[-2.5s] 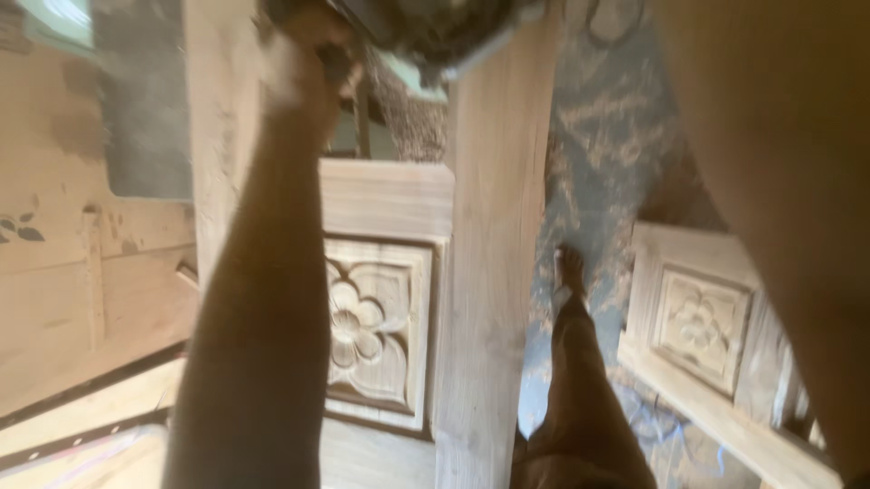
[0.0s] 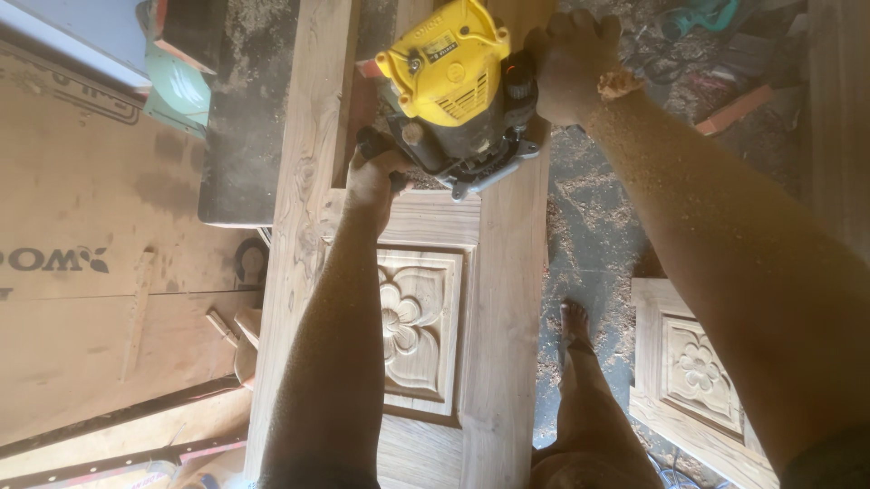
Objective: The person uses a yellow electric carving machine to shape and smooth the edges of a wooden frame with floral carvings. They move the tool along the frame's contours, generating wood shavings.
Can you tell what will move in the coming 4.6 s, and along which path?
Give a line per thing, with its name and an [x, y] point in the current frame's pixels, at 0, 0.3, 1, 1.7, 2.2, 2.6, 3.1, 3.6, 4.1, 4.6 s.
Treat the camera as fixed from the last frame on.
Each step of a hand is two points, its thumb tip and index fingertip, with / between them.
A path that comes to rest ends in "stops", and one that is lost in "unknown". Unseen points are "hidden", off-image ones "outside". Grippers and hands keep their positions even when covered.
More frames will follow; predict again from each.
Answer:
yellow and black electric router: [455, 102] [455, 110] [459, 145] [502, 113] [504, 99] [500, 89] [481, 80] [453, 81] [407, 97] [374, 101]
left hand: [404, 158]/[396, 143] [403, 171]/[399, 157] [403, 204]/[395, 188] [420, 176]/[412, 160] [427, 169]/[408, 167] [422, 172]/[405, 175] [406, 174]/[389, 182] [386, 179]/[371, 187] [353, 192]/[335, 200] [322, 198]/[306, 202]
right hand: [542, 88]/[534, 48] [535, 97]/[535, 60] [530, 134]/[534, 97] [538, 143]/[528, 104] [533, 65]/[517, 43] [527, 66]/[519, 40] [519, 90]/[507, 34] [500, 90]/[480, 45] [458, 102]/[439, 66] [440, 109]/[435, 72]

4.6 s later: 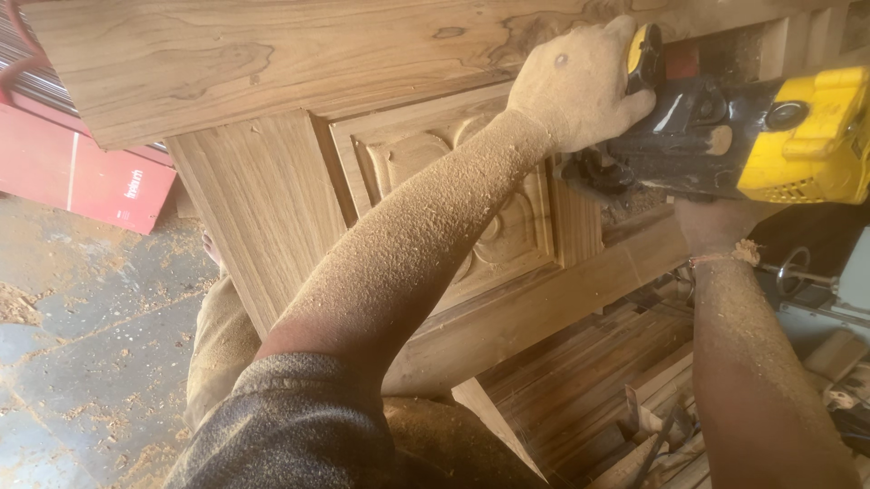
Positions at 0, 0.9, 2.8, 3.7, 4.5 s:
yellow and black electric router: [734, 136] [729, 69] [719, 55] [772, 11] [789, 7]
left hand: [640, 94]/[616, 54] [645, 1]/[618, 11] unknown
right hand: [674, 173]/[704, 156] [680, 117]/[711, 105] [663, 135]/[687, 136] [711, 97]/[730, 99] [753, 75]/[768, 79]

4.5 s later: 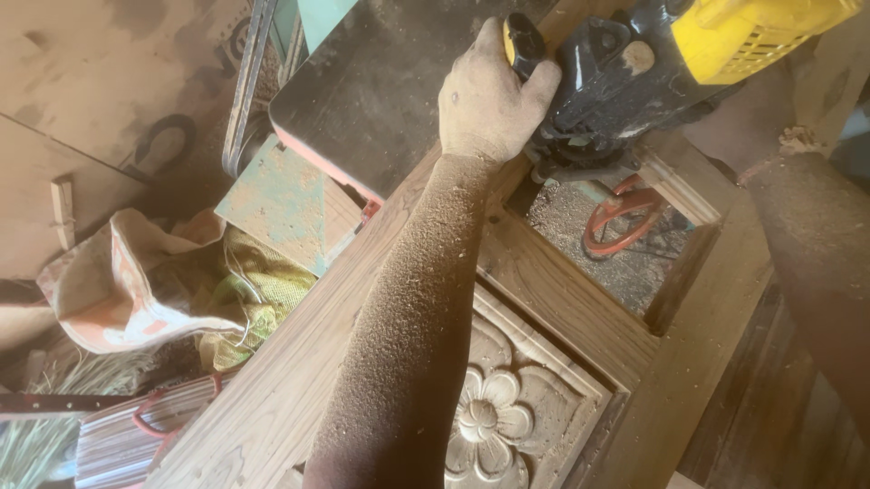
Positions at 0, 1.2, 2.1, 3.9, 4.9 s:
yellow and black electric router: [666, 61] [685, 19] [675, 16] [682, 29] outside
left hand: [547, 66]/[513, 52] [598, 7]/outside outside outside outside
right hand: [692, 100]/[711, 90] [728, 47]/[741, 42] [740, 49]/[746, 50] [758, 17]/[770, 35] outside

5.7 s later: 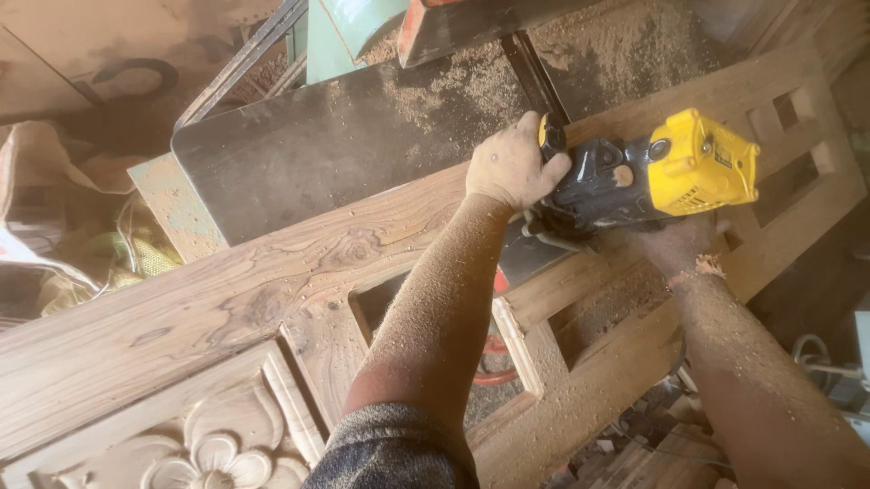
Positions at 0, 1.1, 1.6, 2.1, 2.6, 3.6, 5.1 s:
yellow and black electric router: [642, 177] [650, 174] [651, 171] [635, 160] [598, 176] [606, 150] [629, 173]
left hand: [562, 155]/[533, 139] [565, 156]/[538, 142] [567, 156]/[538, 142] [551, 150]/[523, 122] [544, 138]/[516, 134] [531, 186]/[513, 164] [563, 224]/[546, 206]
right hand: [609, 209]/[665, 160] [620, 207]/[663, 161] [616, 197]/[665, 150] [617, 194]/[642, 151] [623, 195]/[624, 181] [614, 158]/[626, 117] [644, 180]/[646, 164]

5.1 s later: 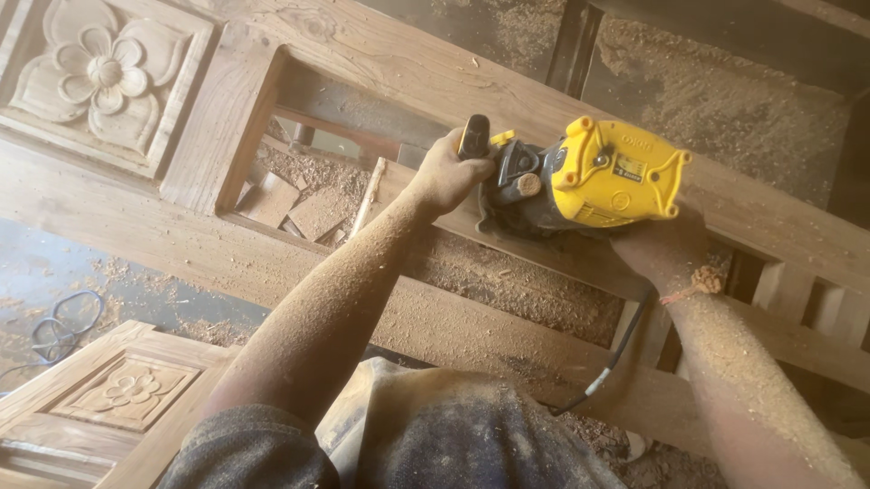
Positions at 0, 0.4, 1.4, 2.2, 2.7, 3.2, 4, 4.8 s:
yellow and black electric router: [587, 181] [577, 196] [576, 210] [575, 225] [555, 208] [537, 196] [508, 175] [476, 153]
left hand: [487, 168]/[491, 149] [482, 181]/[483, 161] [491, 181]/[508, 148] [472, 182]/[493, 157] [450, 175]/[468, 149] [430, 167]/[450, 138] [388, 153]/[409, 120] [355, 138]/[376, 112]
right hand: [603, 205]/[622, 198] [586, 224]/[612, 219] [565, 236]/[601, 221] [575, 245]/[608, 224] [552, 228]/[584, 200] [534, 215]/[556, 187] [517, 202]/[537, 169] [488, 183]/[515, 147]

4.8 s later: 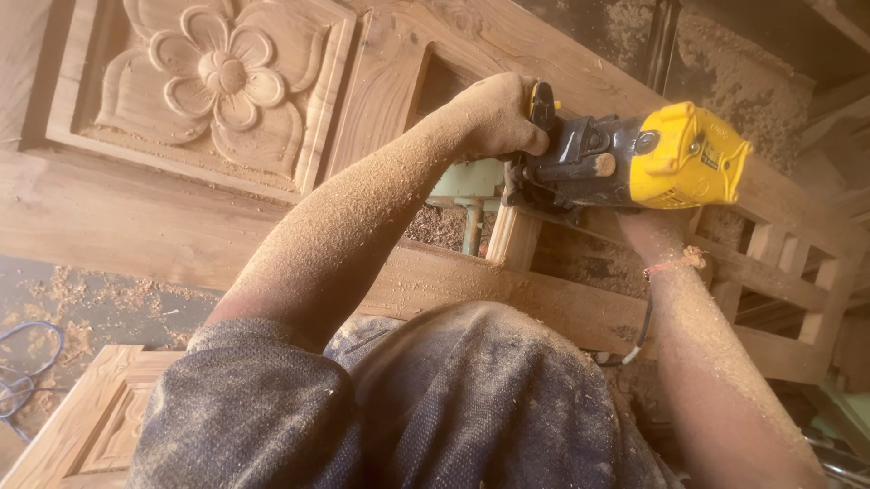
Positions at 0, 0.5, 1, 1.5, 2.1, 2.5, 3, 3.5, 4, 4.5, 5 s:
yellow and black electric router: [632, 160] [621, 151] [612, 141] [605, 133] [595, 163] [588, 187] [587, 227] [603, 163] [629, 125] [643, 105] [641, 103]
left hand: [536, 151]/[537, 119] [522, 149]/[518, 121] [508, 149]/[509, 115] [502, 148]/[501, 109] [494, 179]/[486, 133] [490, 207]/[482, 160] [483, 243]/[477, 192] [502, 166]/[498, 119] [525, 109]/[515, 60] [544, 65]/[518, 1] [538, 76]/[529, 22]
right hand: [606, 178]/[632, 145] [599, 164]/[633, 124] [593, 155]/[626, 115] [582, 155]/[614, 112] [561, 196]/[599, 137] [560, 218]/[591, 163] [563, 244]/[591, 199] [574, 172]/[622, 125] [587, 169]/[621, 114] [601, 149]/[632, 108] [603, 150]/[635, 110]

